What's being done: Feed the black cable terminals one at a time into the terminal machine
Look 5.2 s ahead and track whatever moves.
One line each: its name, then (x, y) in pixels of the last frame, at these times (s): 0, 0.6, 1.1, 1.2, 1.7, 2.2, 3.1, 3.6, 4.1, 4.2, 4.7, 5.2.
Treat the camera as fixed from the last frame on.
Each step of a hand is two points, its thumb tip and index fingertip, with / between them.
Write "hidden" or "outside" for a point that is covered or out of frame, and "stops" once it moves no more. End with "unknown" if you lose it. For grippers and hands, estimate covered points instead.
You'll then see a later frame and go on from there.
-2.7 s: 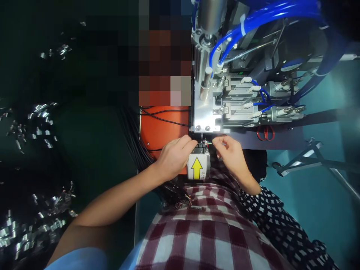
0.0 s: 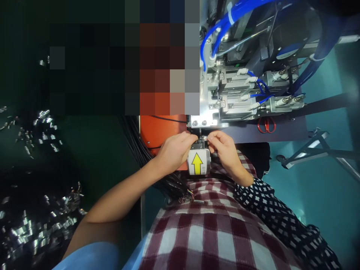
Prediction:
black cable with terminal: (155, 148) (156, 148) (157, 147) (156, 148) (160, 150) (160, 150) (162, 140) (159, 117) (156, 122) stops
black cable with terminal: hidden hidden hidden hidden hidden hidden hidden hidden hidden (147, 163) (159, 157) (156, 150)
left hand: (193, 142)/(196, 141) (191, 141)/(196, 140) (192, 141)/(196, 140) (190, 141)/(195, 139) (194, 149)/(203, 140) (193, 147)/(200, 138) (175, 154)/(172, 136) (173, 129)/(174, 112) (158, 165)/(157, 173) (160, 166)/(159, 172) (170, 158)/(172, 156) (206, 160)/(212, 161)
right hand: (207, 135)/(209, 140) (207, 135)/(211, 140) (207, 135)/(210, 140) (208, 135)/(210, 140) (208, 136)/(210, 140) (208, 134)/(209, 139) (216, 133)/(211, 138) (222, 139)/(220, 144) (231, 145)/(230, 151) (230, 146)/(229, 153) (209, 167)/(208, 162) (221, 160)/(221, 155)

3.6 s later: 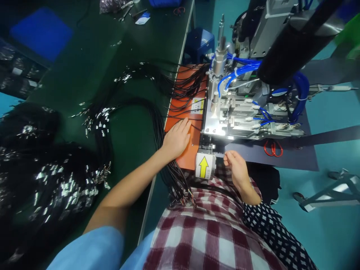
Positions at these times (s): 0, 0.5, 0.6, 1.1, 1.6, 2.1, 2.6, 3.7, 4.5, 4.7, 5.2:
black cable with terminal: hidden hidden (164, 157) (175, 152) (175, 146) (175, 147) stops
left hand: (188, 136)/(191, 124) (172, 161)/(169, 167) (173, 162)/(171, 166) (183, 156)/(184, 155) (211, 160)/(215, 163) (210, 161)/(211, 164) (209, 161)/(210, 163) (207, 160)/(205, 163) (206, 160)/(205, 163) (205, 159)/(206, 161) (213, 162)/(210, 157)
right hand: (227, 151)/(225, 156) (234, 156)/(233, 162) (232, 157)/(232, 163) (212, 168)/(212, 164) (223, 163)/(223, 160) (219, 157)/(220, 164) (216, 161)/(213, 163) (217, 161)/(216, 157) (213, 156)/(213, 162) (213, 158)/(211, 161) (209, 161)/(210, 165)

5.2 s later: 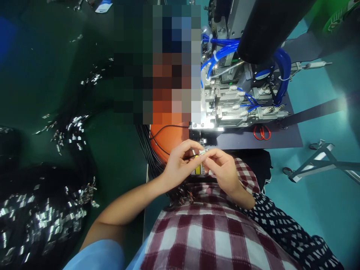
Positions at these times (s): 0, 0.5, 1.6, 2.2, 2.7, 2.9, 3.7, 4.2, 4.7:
black cable with terminal: (163, 150) (164, 146) (163, 145) (163, 144) (163, 144) (163, 144) (164, 145) (166, 144) (169, 136)
left hand: (206, 157)/(203, 152) (202, 148)/(198, 155) (202, 152)/(199, 154) (203, 151)/(200, 153) (202, 151)/(199, 153) (202, 150)/(199, 152) (202, 150)/(198, 154) (204, 150)/(202, 148) (197, 143)/(202, 141)
right hand: (202, 157)/(204, 160) (201, 156)/(202, 161) (201, 152)/(204, 155) (202, 152)/(203, 154) (201, 152)/(203, 154) (201, 152)/(203, 155) (204, 150)/(205, 155) (206, 148)/(208, 154) (206, 139)/(209, 144)

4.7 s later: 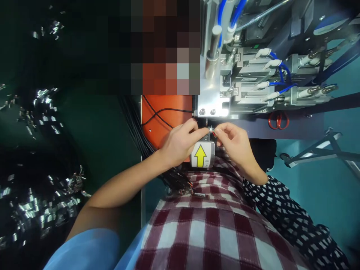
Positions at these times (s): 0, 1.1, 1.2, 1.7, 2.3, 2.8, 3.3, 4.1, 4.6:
left hand: (201, 134)/(208, 131) (204, 136)/(208, 130) (203, 136)/(208, 130) (201, 134)/(204, 132) (200, 136)/(205, 133) (200, 135)/(203, 132) (201, 136)/(204, 130) (203, 137)/(207, 130) (178, 145)/(186, 131)

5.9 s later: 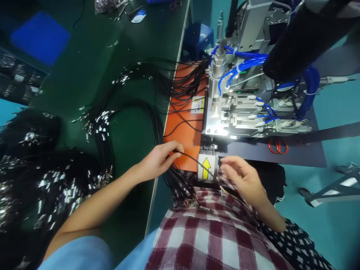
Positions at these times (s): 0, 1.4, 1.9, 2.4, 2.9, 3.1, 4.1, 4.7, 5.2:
black cable with terminal: (178, 151) (180, 157) stops
left hand: (180, 153)/(182, 154) (218, 166)/(221, 168) (217, 167)/(222, 167) (215, 165)/(220, 165) (216, 166)/(218, 166) (222, 169)/(221, 160) (222, 161)/(218, 160) (220, 157)/(215, 161) (223, 160)/(217, 163)
right hand: (225, 165)/(222, 162) (229, 160)/(226, 166) (228, 163)/(224, 164) (228, 162)/(223, 167) (224, 163)/(223, 165) (222, 164)/(222, 168) (218, 162)/(219, 169) (218, 162)/(217, 168) (222, 160)/(221, 165)

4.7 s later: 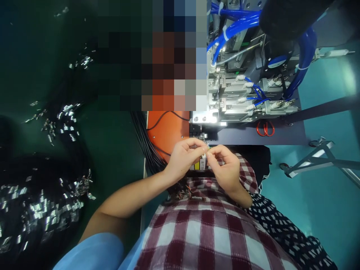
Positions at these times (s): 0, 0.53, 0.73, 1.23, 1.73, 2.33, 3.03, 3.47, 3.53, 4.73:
left hand: (211, 147)/(206, 151) (213, 150)/(208, 153) (213, 151)/(209, 151) (211, 151)/(205, 155) (195, 139)/(199, 140) (194, 138)/(201, 136) stops
right hand: (208, 152)/(208, 158) (212, 150)/(212, 155) (210, 149)/(212, 156) (212, 152)/(214, 158) (211, 136)/(212, 140) (208, 134)/(210, 139) stops

